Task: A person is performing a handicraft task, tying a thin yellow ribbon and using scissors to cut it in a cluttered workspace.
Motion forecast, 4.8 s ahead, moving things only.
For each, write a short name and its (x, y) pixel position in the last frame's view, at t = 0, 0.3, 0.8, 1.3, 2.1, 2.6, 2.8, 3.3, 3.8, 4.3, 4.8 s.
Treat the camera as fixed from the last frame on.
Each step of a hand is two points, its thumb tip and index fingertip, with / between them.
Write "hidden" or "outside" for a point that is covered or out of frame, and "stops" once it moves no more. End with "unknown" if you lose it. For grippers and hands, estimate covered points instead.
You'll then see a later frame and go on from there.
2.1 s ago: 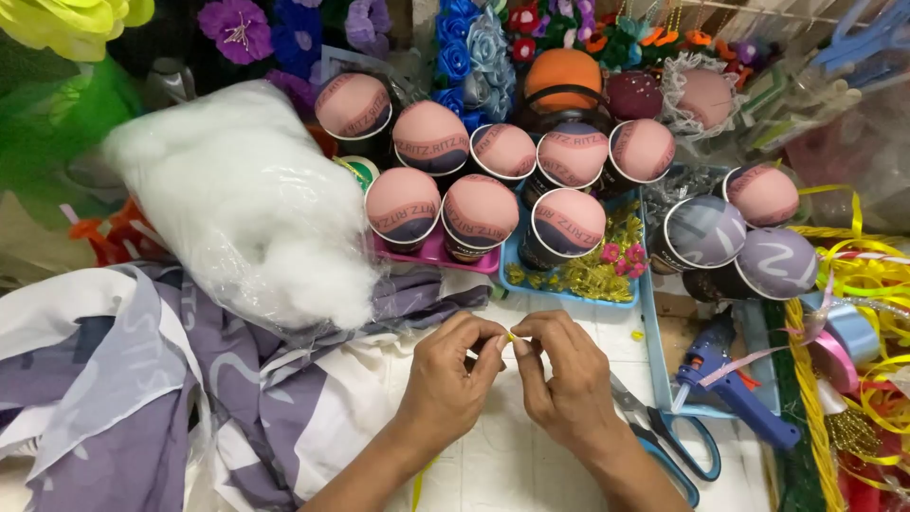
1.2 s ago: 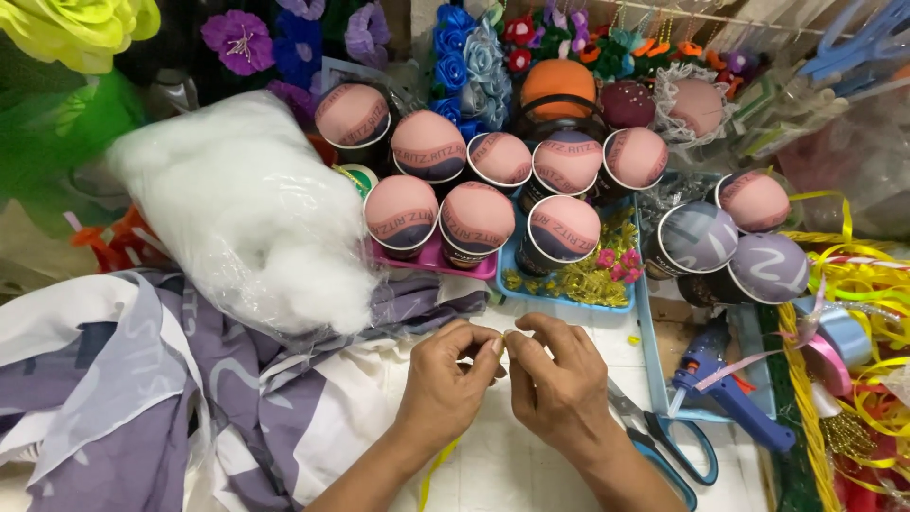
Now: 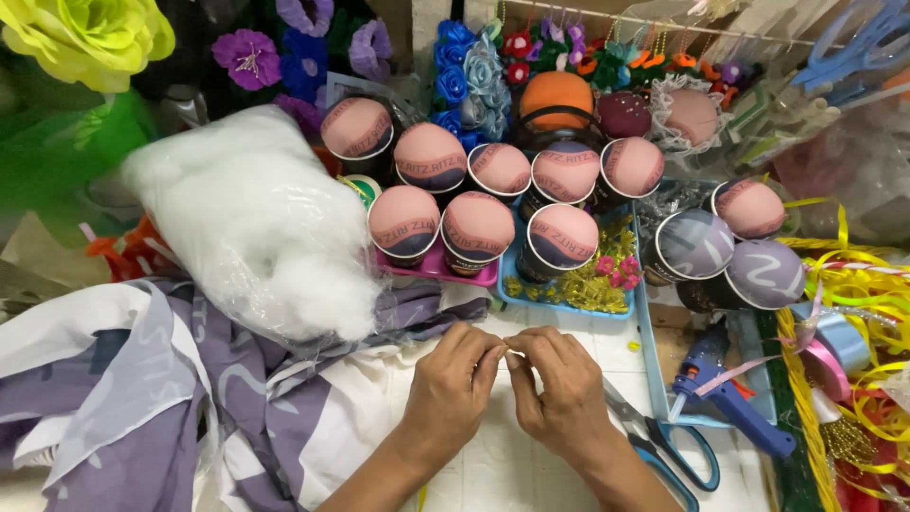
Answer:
thin yellow ribbon: (508, 351) (426, 492) (511, 345) (505, 343) (440, 449) (515, 346) (515, 348) (516, 350) (461, 439) (469, 432) (472, 423)
left hand: (496, 346)/(500, 349) (501, 347)/(501, 354) (505, 355)/(509, 350) (497, 349)/(501, 357) (493, 341)/(502, 345) (504, 350)/(511, 344) (500, 350)/(513, 344) (510, 355)/(515, 345) (514, 358)/(511, 363) (511, 356)/(510, 360) (502, 345)/(503, 354)
right hand: (515, 353)/(510, 347) (522, 348)/(518, 352) (522, 344)/(520, 353) (517, 346)/(513, 351) (520, 349)/(508, 328) (523, 346)/(516, 355) (522, 348)/(516, 359) (526, 348)/(522, 362) (530, 350)/(526, 358) (529, 347)/(527, 354) (517, 352)/(515, 343)

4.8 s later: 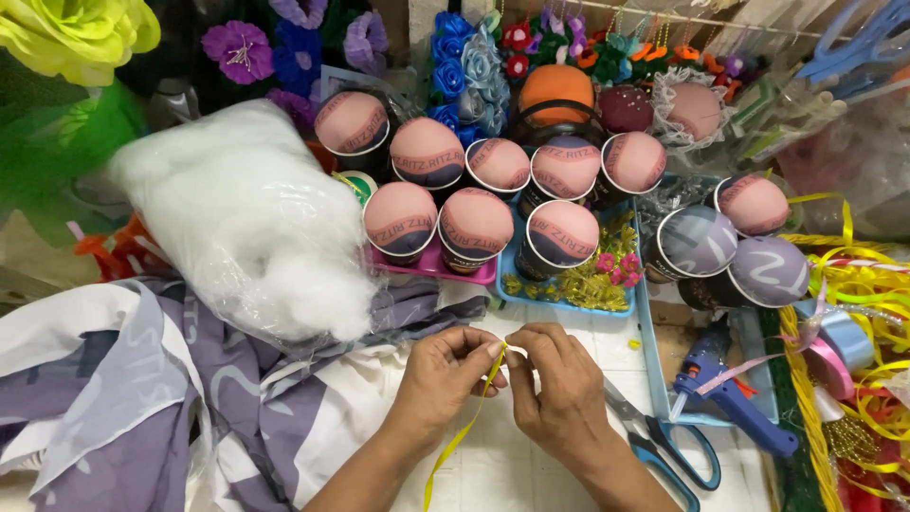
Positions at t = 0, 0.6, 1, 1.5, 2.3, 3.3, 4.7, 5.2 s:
thin yellow ribbon: (469, 424) (507, 347) (511, 349) (491, 412) (483, 406) (503, 359) (514, 352) (510, 352)

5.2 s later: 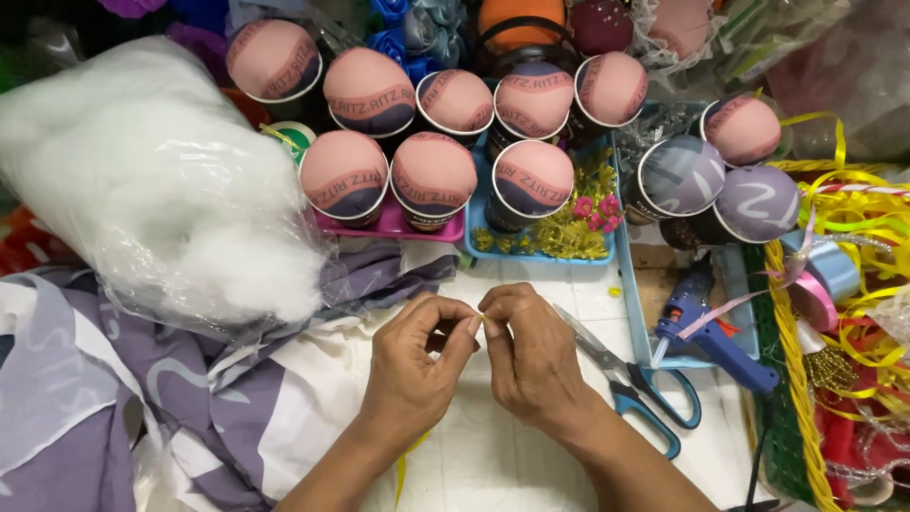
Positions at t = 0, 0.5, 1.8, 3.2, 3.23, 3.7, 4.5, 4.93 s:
thin yellow ribbon: (479, 317) (404, 442) (432, 420) (468, 431) (468, 431) (459, 431) (451, 422) (467, 401)
sewing needle with thread: hidden hidden hidden (512, 362) (513, 358) (555, 319) (501, 371) (501, 372)
left hand: (472, 320)/(476, 328) (455, 307)/(459, 319) (460, 324)/(464, 329) (497, 373)/(499, 379) (499, 375)/(498, 383) (494, 369)/(500, 376) (479, 369)/(490, 377) (480, 370)/(486, 379)
right hand: (492, 317)/(491, 320) (691, 462)/(705, 442) (505, 315)/(507, 317) (520, 346)/(521, 359) (523, 344)/(522, 356) (559, 323)/(555, 328) (517, 363)/(521, 381) (517, 363)/(521, 383)

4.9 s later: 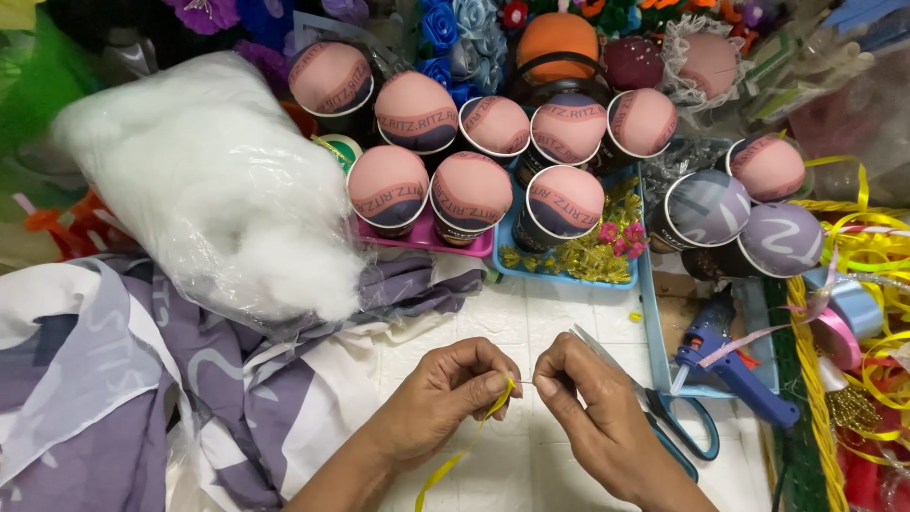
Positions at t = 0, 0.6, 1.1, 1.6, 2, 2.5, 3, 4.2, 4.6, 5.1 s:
thin yellow ribbon: (493, 408) (488, 417) (496, 409) (476, 424) (478, 427) (496, 402) (505, 385) (510, 372) (509, 367) (497, 360)
sewing needle with thread: (526, 383) (527, 385) (525, 387) (523, 386) (524, 387) (525, 383) (521, 380) (517, 375) (513, 369) hidden
left hand: (508, 378)/(513, 389) (509, 382)/(516, 391) (508, 383)/(511, 391) (504, 379)/(509, 390) (506, 382)/(511, 393) (508, 376)/(512, 385) (506, 374)/(506, 385) (503, 368)/(503, 381) (501, 368)/(497, 377) (488, 361)/(485, 371)
right hand: (543, 374)/(545, 395) (543, 375)/(545, 396) (539, 376)/(547, 396) (539, 375)/(545, 396) (538, 377)/(542, 398) (540, 376)/(543, 395) (536, 374)/(538, 391) (524, 368)/(528, 387) (520, 369)/(520, 378) (509, 364)/(505, 367)

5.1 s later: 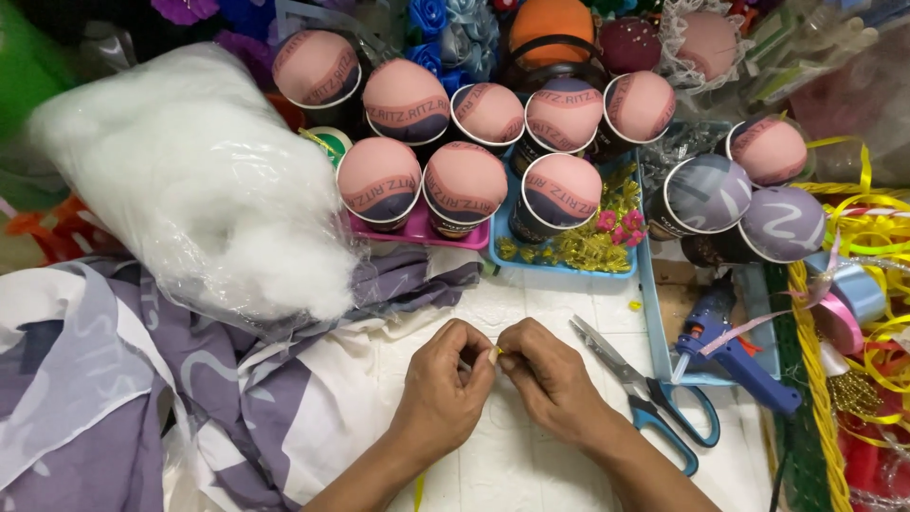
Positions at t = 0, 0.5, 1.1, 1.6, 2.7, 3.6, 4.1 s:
thin yellow ribbon: (495, 353) (498, 351) (426, 466) (517, 397) (428, 455) (398, 454) (455, 473)
blue and black handled scissors: (644, 391) (644, 391) (640, 387) (612, 374) (560, 363) stops
left hand: (486, 354)/(483, 364) (490, 356)/(489, 365) (488, 351)/(489, 358) (516, 389)/(510, 400) (461, 400)/(452, 408) (423, 384)/(426, 390) (513, 398)/(507, 404)
right hand: (508, 357)/(503, 359) (509, 364)/(507, 363) (605, 371)/(619, 331) (583, 365)/(594, 360) outside unknown

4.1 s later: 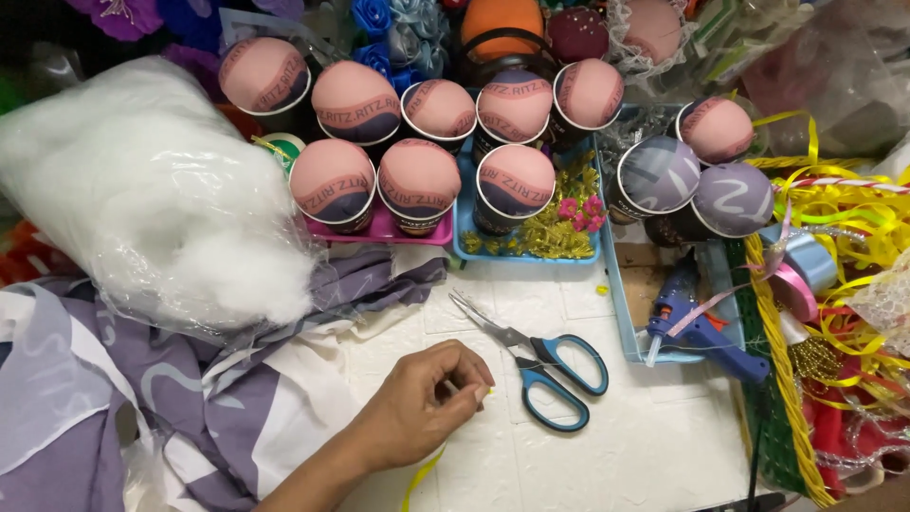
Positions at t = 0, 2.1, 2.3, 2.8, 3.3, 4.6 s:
thin yellow ribbon: (425, 468) (448, 408) (452, 406) (448, 401) (457, 375) (467, 376)
sewing needle with thread: hidden (511, 349) (500, 340) (482, 334) (487, 341) (487, 341)
left hand: (481, 390)/(475, 396) (477, 331)/(483, 340) (470, 332)/(473, 339) (458, 328)/(465, 337) (461, 337)/(469, 341) (471, 343)/(483, 350)
right hand: (854, 347)/(841, 298) (585, 481)/(588, 444) (529, 346)/(518, 273) (499, 331)/(494, 283) (501, 338)/(494, 338) (506, 338)/(501, 348)

